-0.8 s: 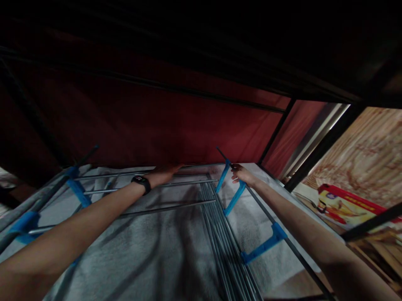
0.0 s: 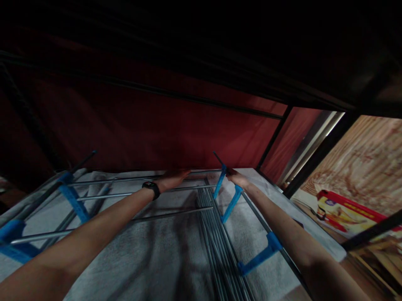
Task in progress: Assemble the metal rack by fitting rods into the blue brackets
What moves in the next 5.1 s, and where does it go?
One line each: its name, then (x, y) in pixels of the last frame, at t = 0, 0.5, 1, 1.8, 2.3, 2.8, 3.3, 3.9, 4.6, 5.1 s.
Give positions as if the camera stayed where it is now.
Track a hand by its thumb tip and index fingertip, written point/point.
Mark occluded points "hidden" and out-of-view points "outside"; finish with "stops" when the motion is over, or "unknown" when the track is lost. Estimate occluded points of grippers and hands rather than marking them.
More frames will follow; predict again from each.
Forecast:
rack side frame with blue brackets: (58, 216) (58, 216) (58, 216) (58, 216) (58, 216) (58, 216) (58, 216) (58, 216) (58, 216) outside
thin metal rod: (122, 224) (122, 224) (122, 224) (122, 224) (143, 246) (145, 233) (138, 223) (154, 214) (159, 214) (164, 215)
right hand: (229, 180)/(223, 174) (229, 179)/(223, 173) (227, 178)/(221, 173) (229, 187)/(232, 175) (242, 209)/(236, 195) (243, 205)/(233, 188) (242, 203)/(231, 191) (240, 202)/(236, 190) (189, 212)/(177, 198) (143, 222)/(131, 221)

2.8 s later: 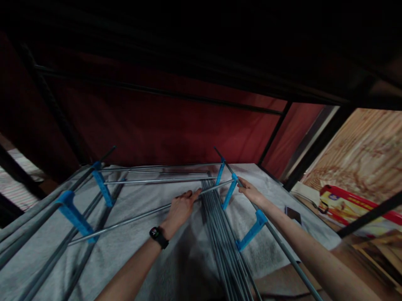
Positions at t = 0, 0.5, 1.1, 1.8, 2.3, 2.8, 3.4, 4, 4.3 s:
rack side frame with blue brackets: (68, 224) (68, 224) (68, 224) (68, 224) (5, 275) outside outside (5, 257) (5, 258)
rack side frame with blue brackets: (241, 213) (242, 212) (241, 210) (237, 206) stops
thin metal rod: (157, 210) (152, 201) (164, 195) (168, 195) (172, 196) (174, 196) (176, 194) (180, 195) (183, 193)
left hand: (190, 201)/(200, 189) (189, 196)/(201, 187) (192, 196)/(202, 188) (180, 194)/(185, 188) (79, 200)/(76, 197) (74, 206)/(73, 202) (74, 201)/(71, 201) (71, 196)/(70, 207) (71, 195)/(74, 200)
right hand: (239, 191)/(231, 178) (238, 189)/(229, 179) (237, 188)/(234, 180) (192, 195)/(182, 185) (155, 201)/(145, 201) (125, 207)/(107, 208) (126, 206)/(100, 203) (91, 211)/(82, 210) (68, 211)/(67, 211)

